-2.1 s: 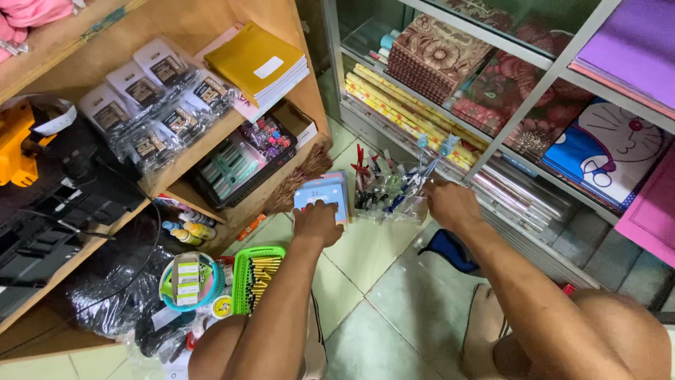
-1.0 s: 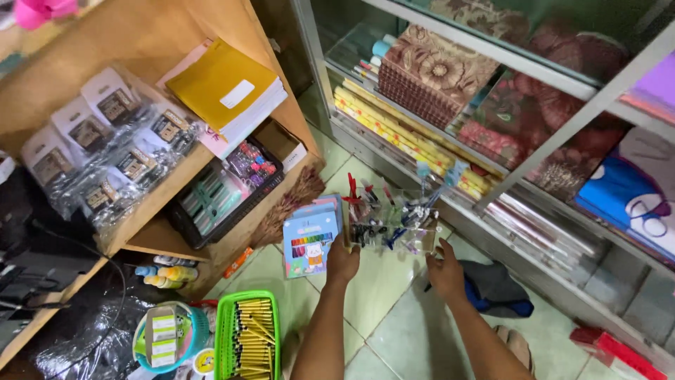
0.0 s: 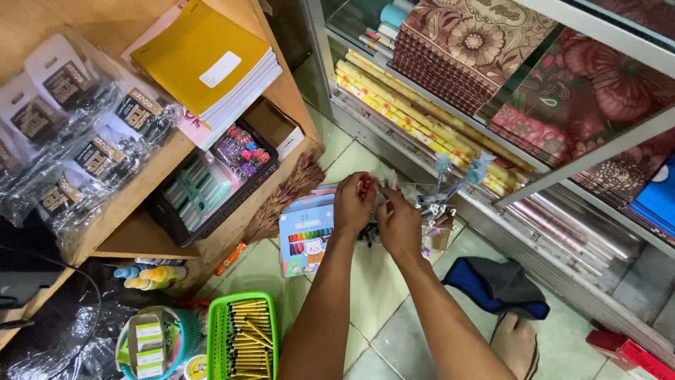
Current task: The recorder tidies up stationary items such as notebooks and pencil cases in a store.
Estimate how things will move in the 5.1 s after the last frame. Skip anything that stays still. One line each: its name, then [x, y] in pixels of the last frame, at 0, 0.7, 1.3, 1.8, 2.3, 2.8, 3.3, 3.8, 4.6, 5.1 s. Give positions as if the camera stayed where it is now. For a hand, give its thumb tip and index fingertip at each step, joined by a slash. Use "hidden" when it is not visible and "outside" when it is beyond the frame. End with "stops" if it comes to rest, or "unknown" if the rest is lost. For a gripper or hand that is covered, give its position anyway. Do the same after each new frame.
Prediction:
clear pen organizer with pens: [409, 214] [409, 214] [409, 214] [401, 209] [400, 192] [393, 180] [386, 172] [368, 161] stops
stack of blue colored pencil boxes: [307, 234] [307, 234] [307, 234] [307, 234] [307, 234] [307, 234] [307, 234] [307, 234] [307, 234] [327, 230]
left hand: [373, 188]/[368, 176] [374, 182]/[364, 172] [362, 218]/[334, 194] [351, 207]/[358, 209] [346, 181]/[356, 173] [343, 187]/[347, 183] [341, 183]/[347, 183] [327, 181]/[338, 178] [309, 215]/[311, 207] [320, 242]/[309, 242]
right hand: [385, 204]/[384, 187] [379, 215]/[387, 177] [466, 238]/[465, 228] [441, 244]/[442, 232] [428, 240]/[430, 229] [412, 236]/[419, 217] [400, 226]/[410, 209] [378, 215]/[390, 195] [390, 240]/[390, 220] [352, 256]/[368, 231]

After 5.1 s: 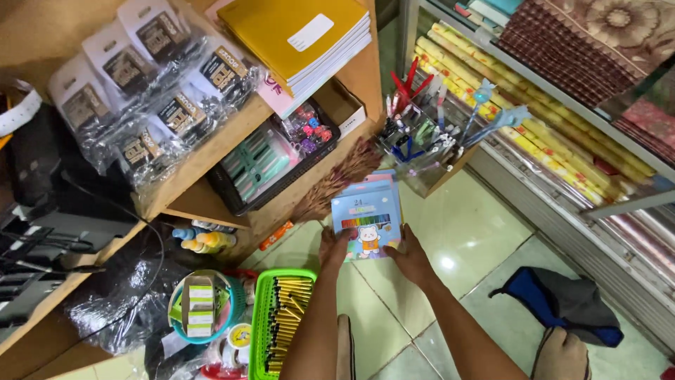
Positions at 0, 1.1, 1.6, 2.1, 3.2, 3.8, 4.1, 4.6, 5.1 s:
stack of blue colored pencil boxes: [367, 218] [435, 330] [455, 288] [459, 297] [451, 320] stops
yellow notebook with white label: [387, 234] [387, 234] [387, 234] [387, 234] [390, 243] [386, 226] [479, 208] [493, 291] [526, 307]
blue and gray cloth: [561, 305] [561, 305] [561, 305] [561, 305] [492, 279] [478, 223] [467, 280] [534, 233] [591, 175]
left hand: [351, 231]/[339, 230] [424, 324]/[421, 297] [434, 300]/[411, 266] [446, 311]/[436, 287] [384, 257]/[378, 269] [369, 226]/[360, 210] [411, 214]/[434, 214] [461, 279]/[487, 250] [510, 314]/[534, 285]
right hand: [386, 248]/[404, 225] [436, 317]/[454, 300] [460, 292]/[476, 266] [473, 300]/[478, 290] [459, 274]/[463, 260] [518, 238]/[516, 224] [470, 353]/[459, 287] [566, 282]/[640, 191] outside/[666, 172]

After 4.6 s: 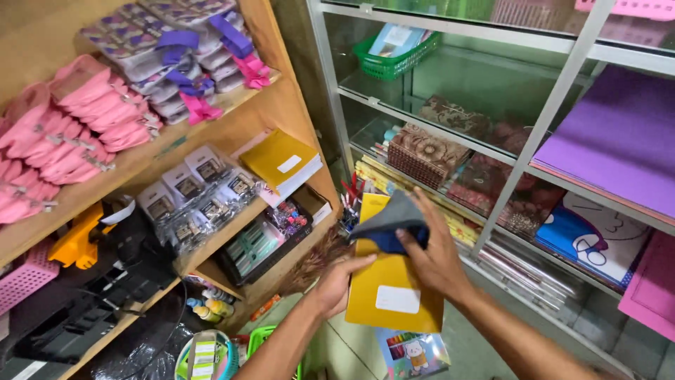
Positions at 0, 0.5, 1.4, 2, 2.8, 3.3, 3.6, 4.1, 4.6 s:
yellow notebook with white label: [394, 269] [406, 265] [414, 236] [404, 271] [415, 270] [391, 230] [359, 239] [351, 224] [399, 254]
blue and gray cloth: [392, 224] [423, 197] [449, 202] [395, 204] [408, 238] [372, 266] [406, 245] [377, 268] [384, 268]
left hand: [371, 257]/[386, 245] [395, 271]/[407, 257] [386, 243]/[359, 216] [392, 241]/[405, 234] [369, 233]/[400, 233] [338, 220]/[376, 215] [315, 215]/[357, 203] [303, 206]/[349, 199] [340, 230]/[401, 227]
right hand: [398, 237]/[406, 195] [437, 196]/[439, 195] [429, 222]/[440, 207] [403, 235]/[410, 193] [399, 256]/[400, 211] [384, 296]/[361, 249] [424, 262]/[413, 219] [399, 274]/[371, 234] [388, 279]/[384, 239]

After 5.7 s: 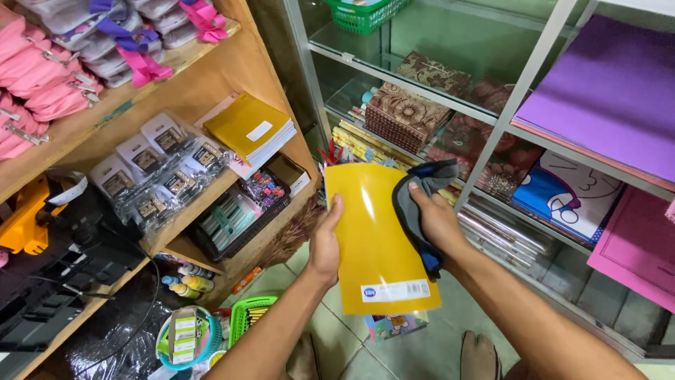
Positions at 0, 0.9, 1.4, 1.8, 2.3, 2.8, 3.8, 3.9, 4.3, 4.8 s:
yellow notebook with white label: [378, 239] [382, 187] [365, 194] [372, 230] [392, 239] [356, 208] [378, 231] [376, 233] [372, 228] [372, 225]
blue and gray cloth: [422, 211] [417, 269] [421, 226] [429, 229] [428, 224] [420, 211] [418, 274] stops
left hand: [336, 198]/[365, 195] [339, 195]/[318, 181] [327, 192]/[294, 166] [335, 193]/[320, 168] [400, 232]/[375, 196] [354, 199]/[356, 187] [352, 198]/[393, 205] [347, 199]/[390, 205] [346, 199]/[388, 203] [348, 198]/[386, 199]
right hand: [415, 185]/[412, 207] [390, 222]/[380, 232] [420, 191]/[413, 194] [411, 194]/[403, 193] [422, 189]/[406, 194] [420, 195]/[441, 213] [396, 223]/[380, 226] [397, 226]/[382, 231] [399, 230]/[385, 235] [401, 229]/[387, 234]

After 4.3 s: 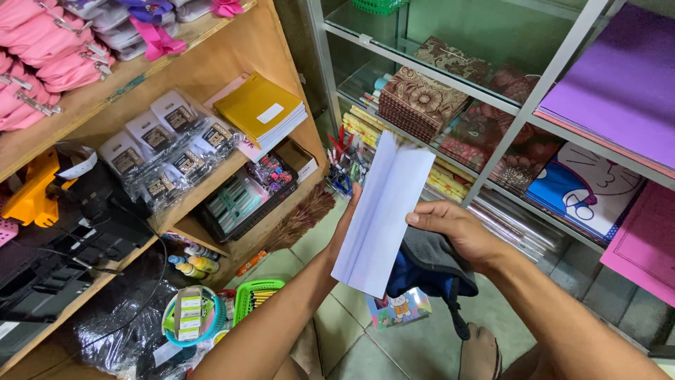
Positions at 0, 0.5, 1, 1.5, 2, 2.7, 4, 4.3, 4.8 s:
yellow notebook with white label: [383, 215] [383, 212] [382, 212] [383, 213] [383, 214] [394, 219] [346, 195] [308, 166] [262, 114]
blue and gray cloth: [430, 267] [433, 265] [433, 265] [432, 264] [432, 265] [444, 261] [427, 271] [359, 251] [309, 197]
left hand: [357, 185]/[399, 190] [358, 184]/[396, 186] [360, 185]/[396, 188] [361, 186]/[397, 189] [361, 186]/[397, 189] [407, 209]/[369, 171] [329, 182]/[328, 174] [284, 169]/[284, 160] [254, 146]/[246, 125]
right hand: [411, 219]/[396, 223] [413, 218]/[397, 222] [414, 218]/[397, 223] [413, 217]/[394, 222] [413, 216]/[393, 218] [408, 211]/[394, 219] [379, 241]/[392, 243] [346, 202]/[346, 213] [301, 158]/[309, 168]

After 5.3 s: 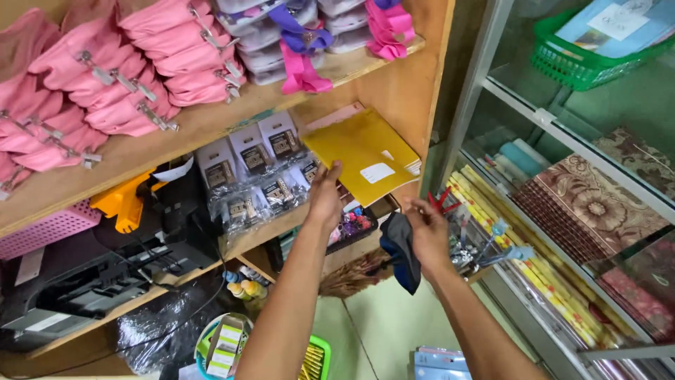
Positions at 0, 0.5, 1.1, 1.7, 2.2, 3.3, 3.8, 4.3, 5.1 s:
yellow notebook with white label: [359, 156] [360, 142] stops
blue and gray cloth: [400, 250] [389, 260] [397, 264] [404, 264] [408, 265] [413, 269] [422, 270] [423, 273] [425, 278]
left hand: [336, 164]/[338, 156] [355, 158]/[332, 140] [369, 188]/[343, 162] [361, 185]/[344, 163] [364, 183]/[343, 162] [365, 187]/[334, 165] [353, 180]/[334, 161] [349, 175]/[335, 158] [345, 173]/[328, 153]
right hand: [408, 205]/[404, 202] [385, 227]/[384, 220] [390, 235]/[387, 230] [400, 237]/[395, 232] [402, 239]/[397, 232] [407, 242]/[402, 236] [416, 242]/[410, 235] [418, 245]/[412, 238] [418, 250]/[414, 244]

